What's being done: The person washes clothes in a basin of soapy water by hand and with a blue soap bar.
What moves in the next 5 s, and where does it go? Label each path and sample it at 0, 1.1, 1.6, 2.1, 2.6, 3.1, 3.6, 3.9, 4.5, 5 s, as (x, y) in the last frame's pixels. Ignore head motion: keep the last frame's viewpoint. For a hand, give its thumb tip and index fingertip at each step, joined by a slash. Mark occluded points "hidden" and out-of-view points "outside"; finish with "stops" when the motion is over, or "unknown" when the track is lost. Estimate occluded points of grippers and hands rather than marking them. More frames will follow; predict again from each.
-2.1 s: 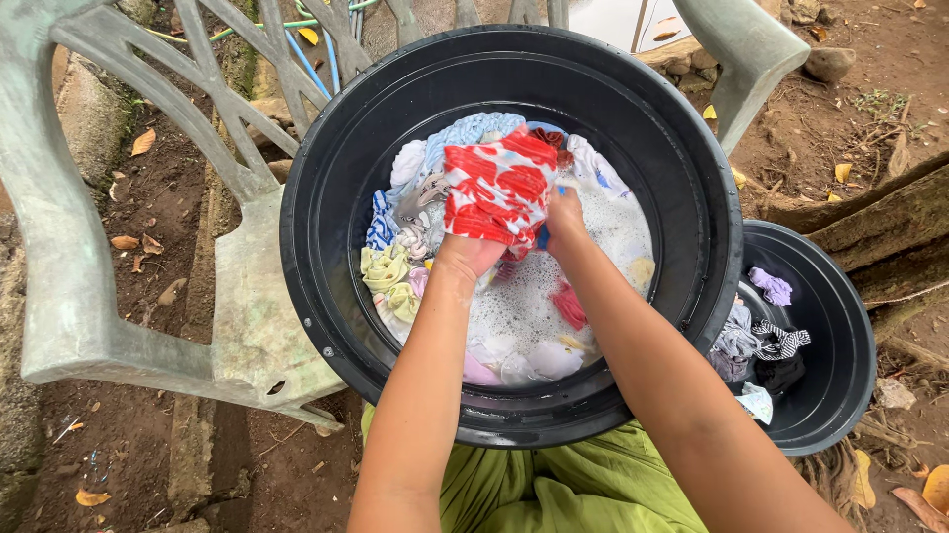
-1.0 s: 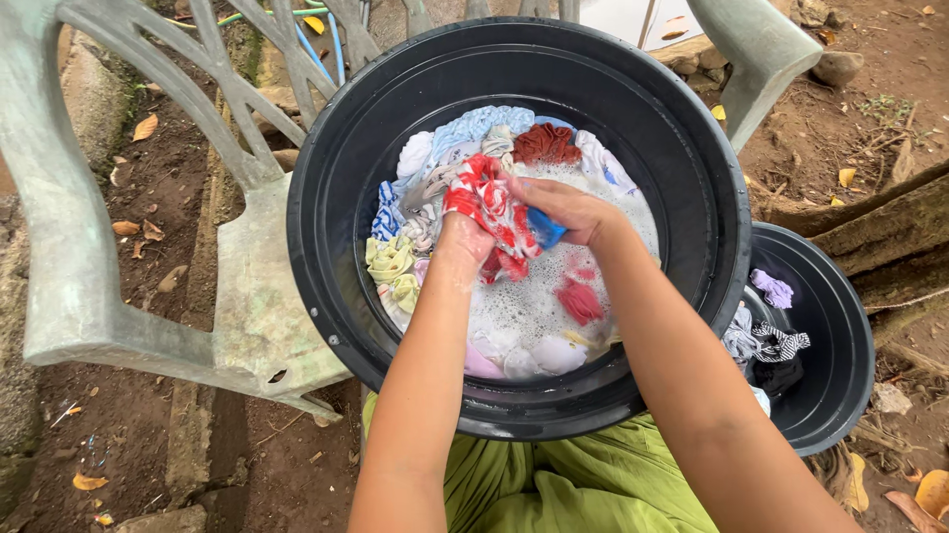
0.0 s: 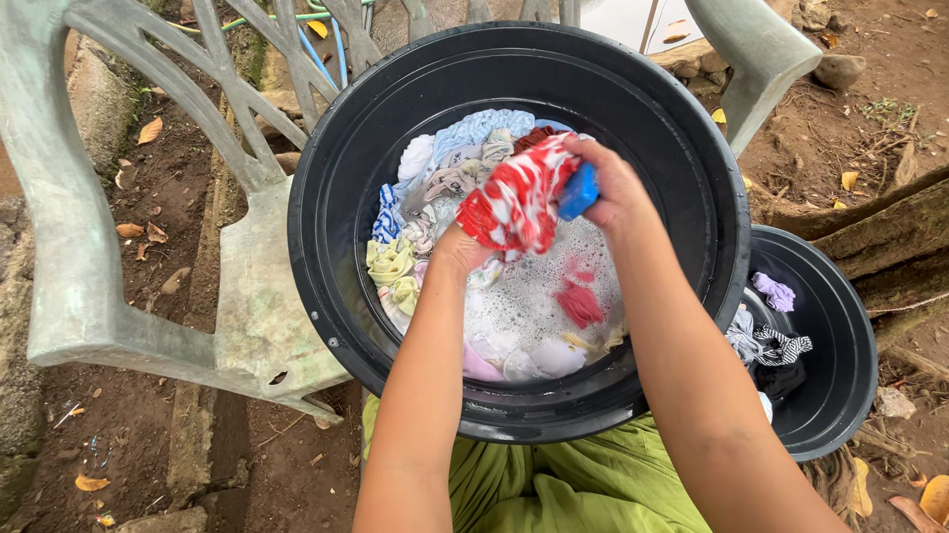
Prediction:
red and white patterned cloth: (520, 197) (498, 211) (488, 200) (526, 204) (528, 220) (478, 203) (507, 206) (480, 189) (478, 183) (498, 209)
blue soap bar: (578, 191) hidden (545, 218) (572, 174) (575, 184) (507, 164) (549, 198) (555, 219) (551, 192) (551, 196)
left hand: (503, 190)/(519, 185) (502, 175)/(532, 171) (482, 162)/(504, 164) (522, 215)/(528, 222) (523, 201)/(540, 210) (501, 184)/(528, 185) (503, 185)/(528, 186) (508, 180)/(505, 169) (449, 151)/(488, 148) (538, 205)/(529, 187)
right hand: (572, 136)/(563, 140) (531, 146)/(540, 131) (522, 168)/(511, 175) (568, 130)/(573, 129) (595, 141)/(586, 152) (496, 165)/(504, 135) (533, 177)/(527, 173) (522, 209)/(515, 202) (555, 143)/(540, 156) (549, 140)/(530, 159)

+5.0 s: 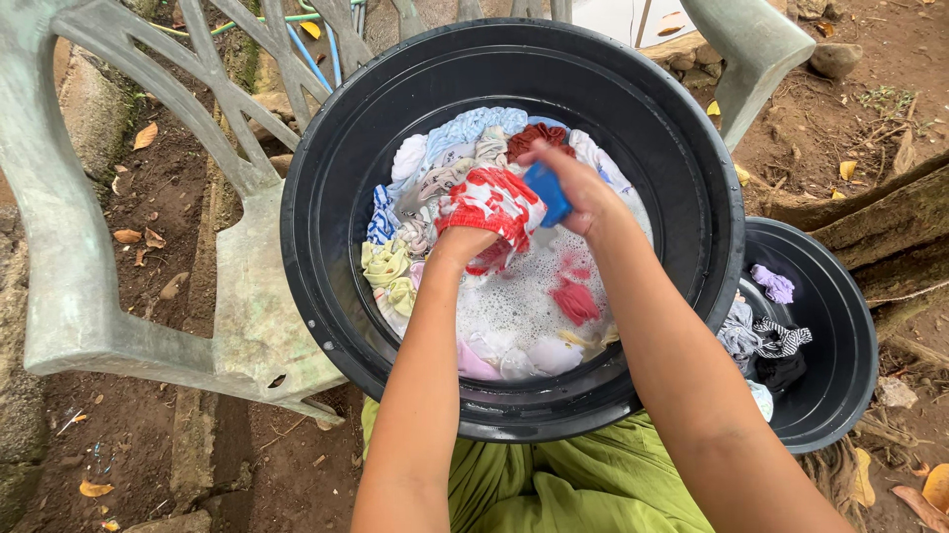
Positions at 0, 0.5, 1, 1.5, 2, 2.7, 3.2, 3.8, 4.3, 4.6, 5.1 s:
red and white patterned cloth: (492, 209) (489, 195) (497, 204) (501, 202) (473, 191) (493, 185) (515, 199) (525, 205) (478, 190) (507, 195) (467, 186)
blue soap bar: (546, 194) (557, 200) (560, 177) hidden hidden (536, 208) (576, 175) (574, 180) hidden hidden hidden
left hand: (532, 204)/(524, 186) (485, 178)/(494, 169) (502, 199)/(511, 193) (510, 189)/(533, 190) (480, 174)/(517, 173) (455, 158)/(508, 143) (496, 172)/(527, 180) (530, 202)/(536, 190) (489, 169)/(518, 166) (505, 179)/(529, 173) (474, 163)/(508, 166)
right hand: (543, 138)/(524, 158) (532, 168)/(535, 168) (582, 117)/(561, 134) (539, 145)/(534, 144) (491, 168)/(496, 139) (544, 140)/(524, 155) (575, 115)/(575, 119) (577, 125)/(568, 139) (488, 162)/(490, 137) (540, 155)/(528, 165) (481, 172)/(479, 151)

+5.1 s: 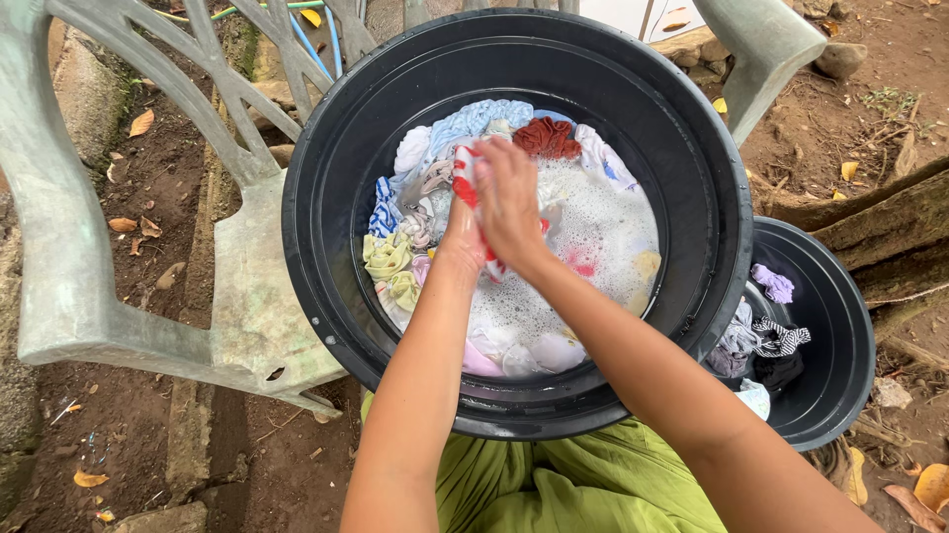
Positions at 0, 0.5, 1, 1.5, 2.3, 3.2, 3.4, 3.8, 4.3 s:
red and white patterned cloth: (466, 184) (478, 195) (536, 188) (528, 204) (502, 191) (463, 183) (502, 199) (483, 192) (518, 208)
blue soap bar: hidden (547, 203) (577, 178) (574, 186) hidden (476, 180) (501, 191) (548, 212) (560, 188)
left hand: (472, 160)/(506, 164) (436, 141)/(489, 131) (511, 177)/(539, 193) (521, 188)/(536, 185) (482, 167)/(522, 163) (474, 166)/(511, 167) (498, 167)/(533, 170) (457, 155)/(490, 151) (531, 241)/(535, 233)
right hand: (479, 170)/(478, 148) (515, 167)/(510, 167) (589, 117)/(583, 124) (584, 130)/(583, 134) (548, 161)/(535, 171) (460, 174)/(468, 151) (519, 149)/(522, 150) (520, 165)/(505, 166) (546, 136)/(549, 134)

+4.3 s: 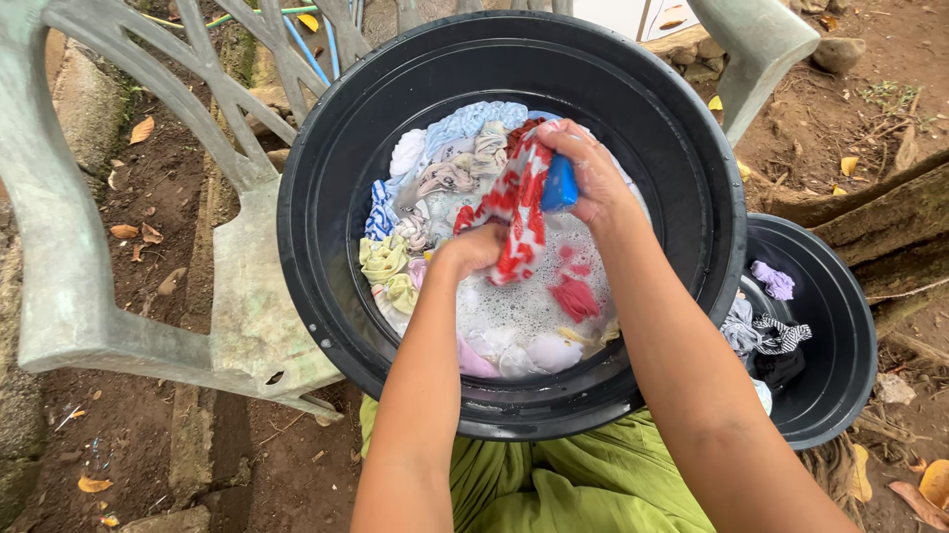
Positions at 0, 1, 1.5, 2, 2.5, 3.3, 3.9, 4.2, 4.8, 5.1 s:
red and white patterned cloth: (517, 204) (498, 177) (476, 177) (451, 183) (480, 170) (448, 180) (498, 183) (499, 183) (497, 171) (498, 190)
blue soap bar: (559, 184) (529, 166) (514, 158) (484, 174) (478, 180) (469, 191) (545, 185) (574, 139) (538, 197) (527, 187)
left hand: (530, 237)/(535, 229) (488, 156)/(522, 147) (483, 160)/(489, 163) (460, 168)/(480, 159) (465, 140)/(475, 128) (463, 156)/(487, 155) (481, 157)/(504, 165) (466, 159)/(499, 160) (462, 152)/(501, 146) (478, 161)/(498, 161)
right hand: (544, 132)/(547, 130) (539, 153)/(530, 155) (501, 146)/(488, 146) (467, 167)/(479, 145) (495, 178)/(481, 175) (442, 188)/(467, 143) (562, 133)/(554, 139) (595, 108)/(592, 111) (552, 138)/(533, 148) (523, 142)/(514, 145)

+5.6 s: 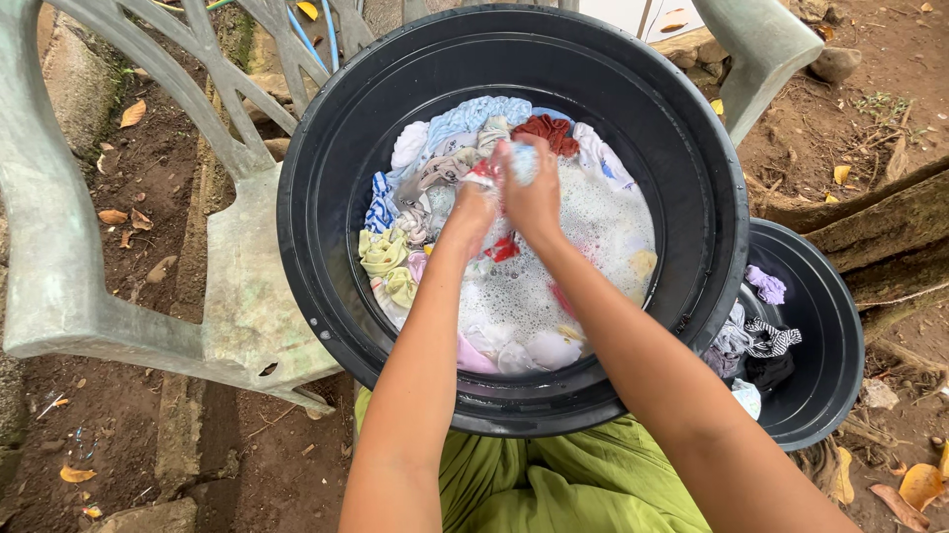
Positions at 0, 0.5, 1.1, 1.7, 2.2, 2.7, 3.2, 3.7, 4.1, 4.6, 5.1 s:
red and white patterned cloth: (489, 200) (483, 223) (468, 227) (468, 227) (468, 227) (468, 227) (464, 219) (478, 232) (481, 206) (466, 178) (525, 184)
blue soap bar: (522, 163) (536, 176) (482, 179) (338, 170) (276, 291) (311, 307) (288, 331) stops
left hand: (499, 165)/(513, 173) (479, 200)/(481, 191) (480, 158)/(476, 163) (333, 147)/(340, 148) (276, 274)/(276, 279) (315, 294)/(294, 303) (233, 234)/(211, 229) (479, 216)/(485, 205) (488, 216)/(488, 217) (439, 120)/(460, 123) (502, 147)/(519, 154)
right hand: (500, 149)/(517, 141) (550, 143)/(537, 147) (507, 137)/(499, 123) (454, 176)/(461, 170) (421, 178)/(433, 166) (414, 200)/(421, 179) (471, 208)/(480, 185) (494, 208)/(500, 200) (491, 174)/(494, 179) (480, 181)/(471, 172) (538, 116)/(540, 130)

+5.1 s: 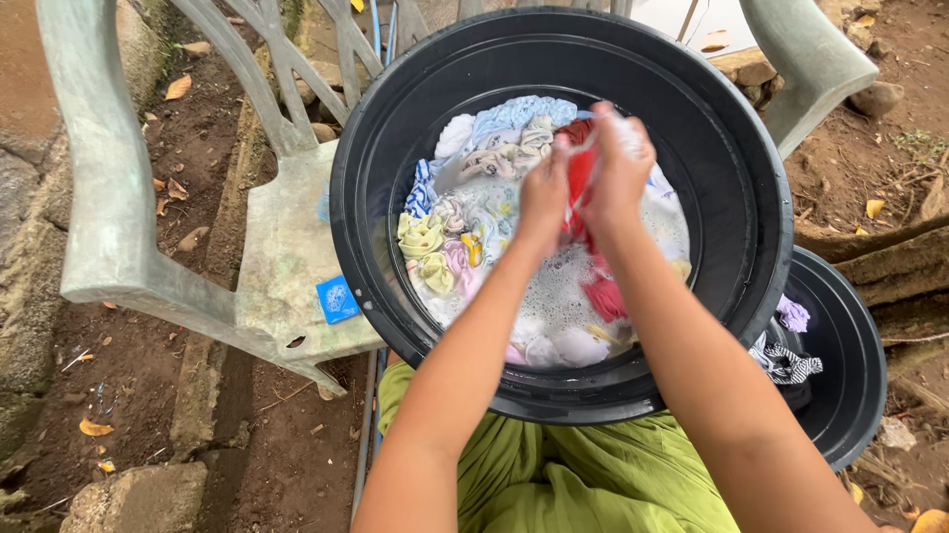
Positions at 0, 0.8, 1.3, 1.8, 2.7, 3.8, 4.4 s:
red and white patterned cloth: (581, 178) (564, 196) (583, 189) (586, 230) (553, 185) (570, 211) (608, 174)
left hand: (560, 140)/(573, 150) (557, 136)/(566, 133) (557, 136)/(579, 154) (585, 189)/(599, 193) (557, 161)/(563, 170) (559, 161)/(573, 162) (593, 229)/(581, 226)
right hand: (603, 112)/(603, 126) (572, 162)/(562, 149) (601, 119)/(610, 103) (622, 111)/(611, 149) (520, 196)/(543, 165) (571, 148)/(577, 164) (646, 120)/(632, 119)

